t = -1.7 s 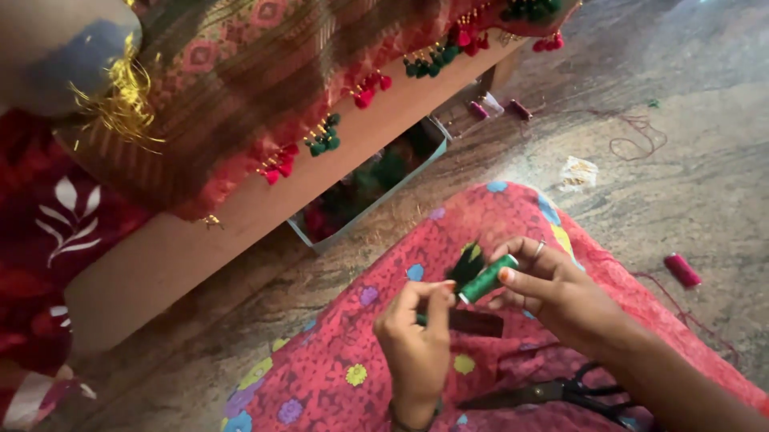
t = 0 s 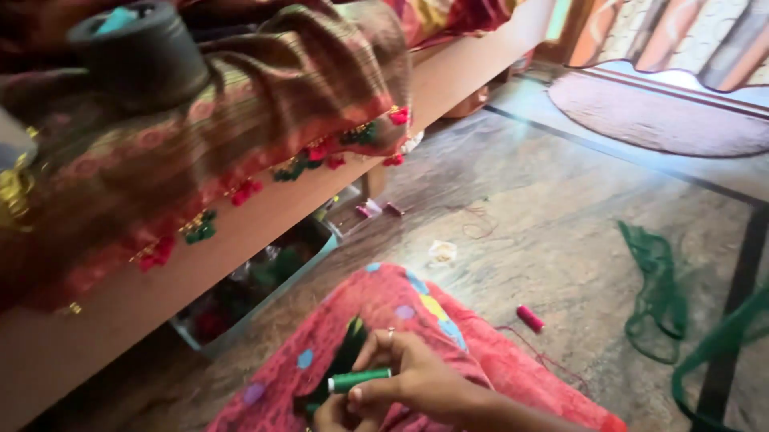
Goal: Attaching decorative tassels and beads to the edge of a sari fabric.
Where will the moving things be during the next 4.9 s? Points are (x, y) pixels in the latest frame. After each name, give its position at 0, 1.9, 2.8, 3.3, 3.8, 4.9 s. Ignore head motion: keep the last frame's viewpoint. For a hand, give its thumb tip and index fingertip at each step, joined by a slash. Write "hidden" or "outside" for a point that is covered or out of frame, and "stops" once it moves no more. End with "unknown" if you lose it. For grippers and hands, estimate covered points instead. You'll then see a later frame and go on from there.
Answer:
green thread spool: (358, 380) (529, 196) (340, 396) (505, 331) hidden hidden
left hand: (364, 392)/(369, 381) outside (248, 336)/(261, 345) (140, 296)/(149, 316) (208, 291)/(214, 309) (255, 317)/(276, 308)
right hand: (360, 394)/(359, 375) (526, 187)/(524, 188) (357, 379)/(345, 365) (511, 323)/(497, 325) (492, 329)/(493, 317) (353, 116)/(352, 126)

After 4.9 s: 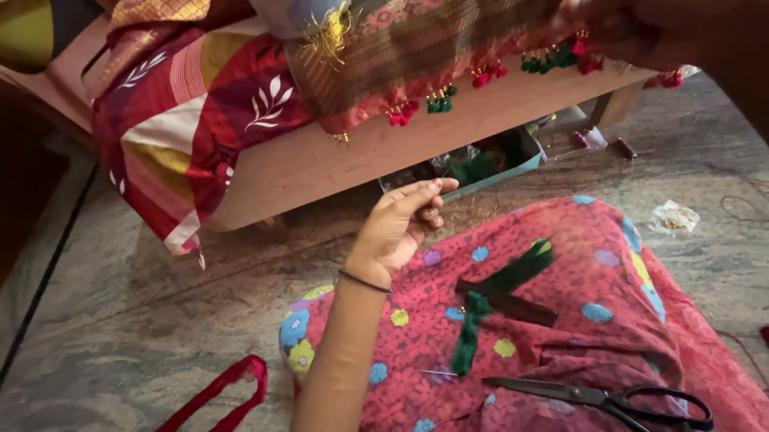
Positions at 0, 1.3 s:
left hand: (434, 184)/(451, 185) (336, 232)/(336, 227)
right hand: outside/(602, 10) (560, 319)/(546, 334)

